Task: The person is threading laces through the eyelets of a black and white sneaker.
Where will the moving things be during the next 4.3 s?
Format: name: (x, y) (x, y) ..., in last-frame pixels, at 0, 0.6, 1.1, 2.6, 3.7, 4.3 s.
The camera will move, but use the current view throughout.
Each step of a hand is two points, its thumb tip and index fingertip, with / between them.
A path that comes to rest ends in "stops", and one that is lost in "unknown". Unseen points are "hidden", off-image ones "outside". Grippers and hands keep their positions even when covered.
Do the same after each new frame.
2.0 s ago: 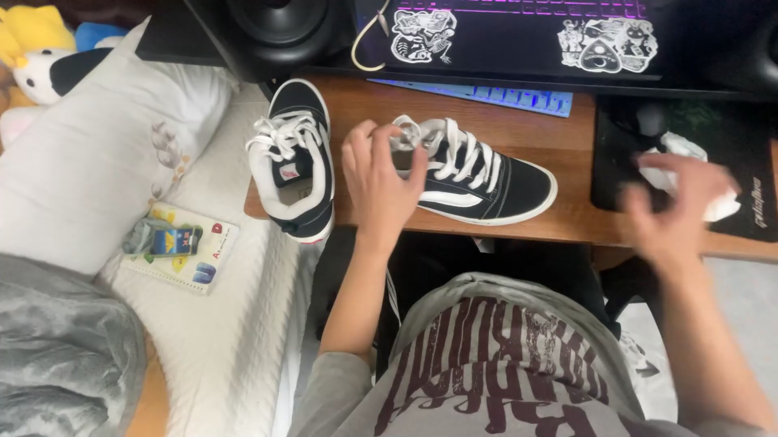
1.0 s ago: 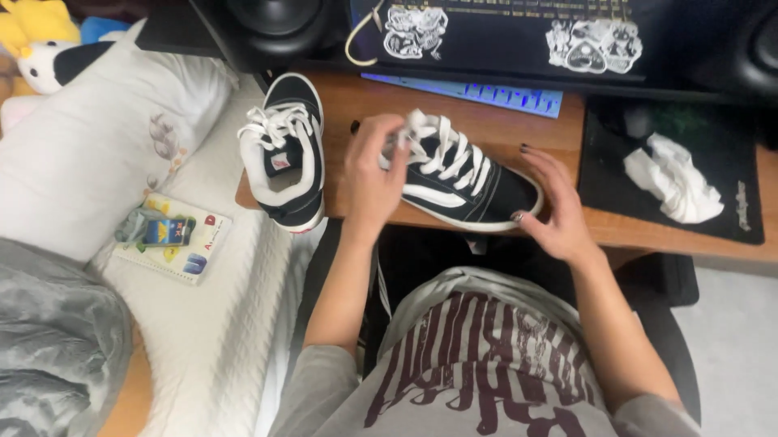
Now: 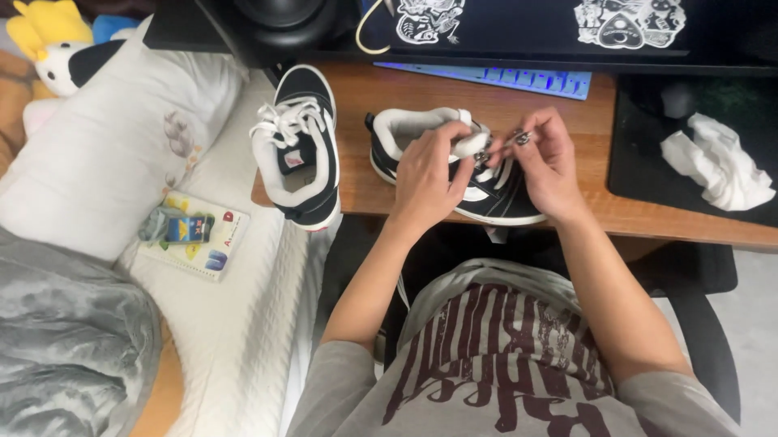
white shoelace: (479, 152) (494, 155) (483, 156) (494, 151) (490, 152) (462, 156)
left hand: (473, 153)/(467, 133) (477, 161)/(488, 136) (473, 154)/(477, 136) (480, 151)/(473, 140) (474, 158)/(474, 145) (463, 165)/(446, 154)
right hand: (516, 138)/(520, 132) (561, 114)/(559, 119) (495, 153)/(498, 137) (502, 163)/(497, 143) (495, 162)/(499, 123) (485, 169)/(452, 137)

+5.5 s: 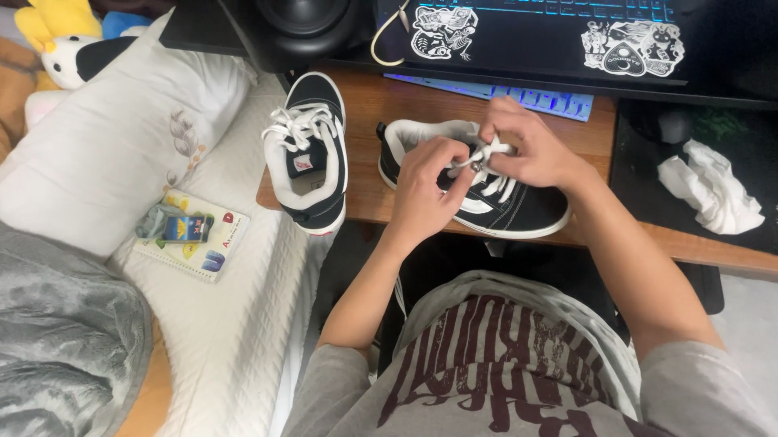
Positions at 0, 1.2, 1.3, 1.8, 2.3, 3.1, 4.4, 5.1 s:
white shoelace: (486, 160) (487, 146) (488, 148) (483, 166) (481, 175) (483, 164) (466, 173) (471, 182)
left hand: (473, 164)/(467, 168) (470, 160)/(468, 153) (463, 154)/(468, 149) (459, 175)/(445, 176) (429, 198)/(435, 199) (389, 217)/(351, 181) (452, 175)/(457, 164) (450, 170)/(446, 171)
right hand: (490, 158)/(488, 147) (489, 116)/(502, 102) (491, 125)/(494, 106) (491, 160)/(474, 155) (519, 136)/(505, 134) (569, 138)/(548, 152) (468, 180)/(475, 179) (452, 195)/(470, 187)

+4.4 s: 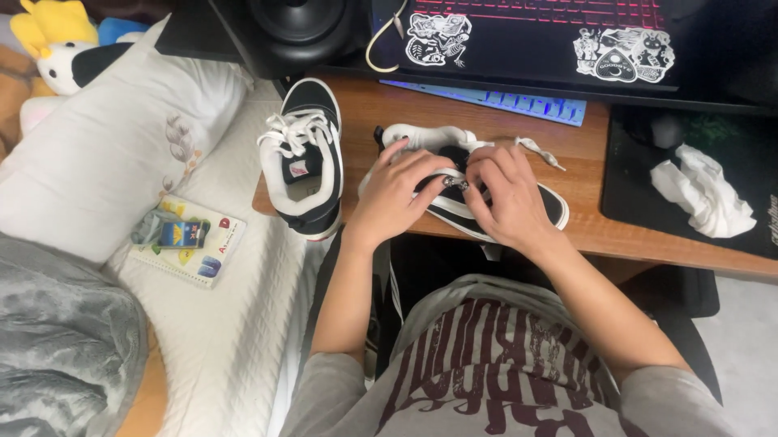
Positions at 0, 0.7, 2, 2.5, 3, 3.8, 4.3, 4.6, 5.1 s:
white shoelace: (462, 176) (467, 185) (470, 194) (475, 187) (476, 192) (482, 187) stops
left hand: (448, 178)/(453, 166) (446, 173)/(442, 174) (441, 171)/(436, 175) (438, 164)/(435, 173) stops
right hand: (464, 183)/(471, 182) (448, 198)/(466, 190) (441, 205)/(458, 182) (453, 189)/(457, 185) (450, 192)/(447, 180) (459, 192)/(459, 178) (459, 187)/(452, 182) (464, 191)/(462, 182) (457, 188)/(449, 180)

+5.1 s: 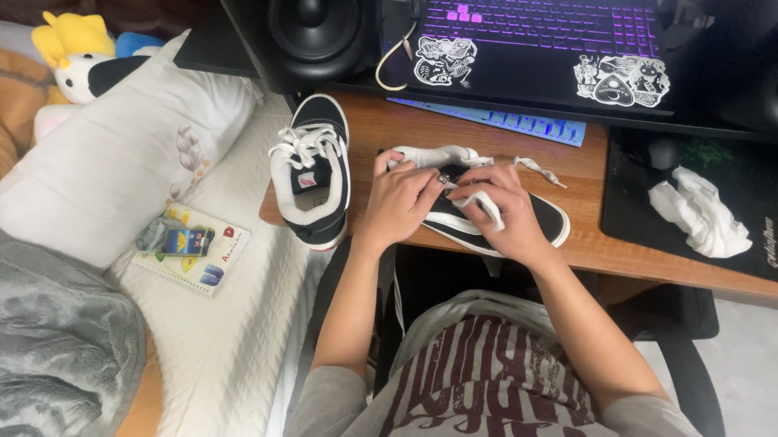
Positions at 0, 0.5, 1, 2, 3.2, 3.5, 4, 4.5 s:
white shoelace: (483, 202) (495, 192) (489, 204) (501, 205) (498, 212) stops
right hand: (461, 203)/(453, 195) (484, 194)/(474, 201) (460, 206)/(451, 197) (467, 204)/(456, 201) (462, 209)/(452, 189) (461, 200)/(453, 195) (465, 203)/(460, 203) (461, 201)/(455, 196)

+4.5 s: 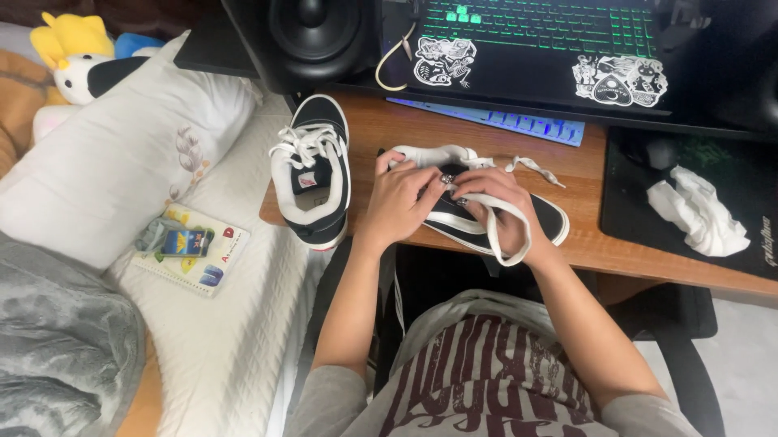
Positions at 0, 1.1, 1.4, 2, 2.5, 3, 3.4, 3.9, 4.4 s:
white shoelace: (495, 214) (495, 186) (488, 178) (475, 179) (473, 179) (476, 172) (477, 171) (480, 168) (483, 165)
left hand: (445, 177)/(436, 190) (440, 178)/(461, 152) (441, 176)/(457, 153) (443, 174)/(452, 170) (441, 175)/(455, 162) stops
right hand: (460, 201)/(455, 195) (548, 169)/(546, 167) (464, 161)/(464, 152) (467, 169)/(471, 167) (478, 157)/(479, 155) (478, 161)/(475, 165) (472, 159)/(468, 156) (467, 159)/(470, 168) (467, 161)/(467, 158)

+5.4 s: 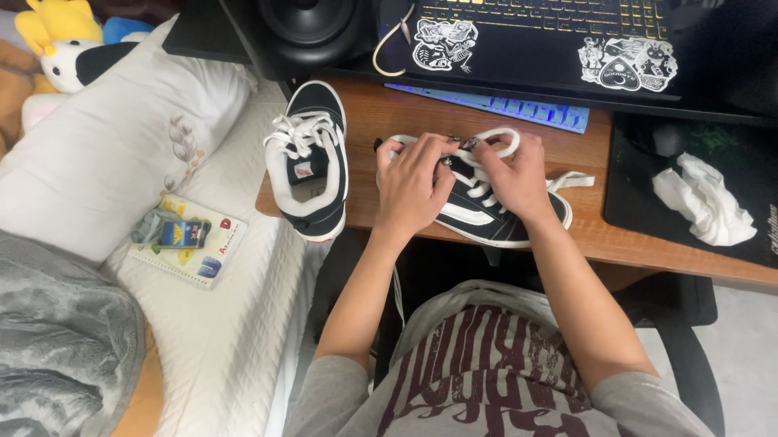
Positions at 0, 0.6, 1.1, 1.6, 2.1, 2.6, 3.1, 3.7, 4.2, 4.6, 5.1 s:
white shoelace: (489, 154) (494, 151) (496, 150) (496, 152) (495, 154) (496, 151) (497, 149) (496, 149) (494, 151) (499, 155) (497, 168)
right hand: (480, 146)/(477, 147) (477, 145)/(475, 147) (469, 146)/(470, 144) (466, 148)/(466, 149) (478, 138)/(474, 134) (487, 137)/(480, 142) (481, 142)/(475, 139) (476, 144)/(476, 148) (469, 145)/(473, 149) (514, 120)/(511, 124) (511, 135)/(519, 154)

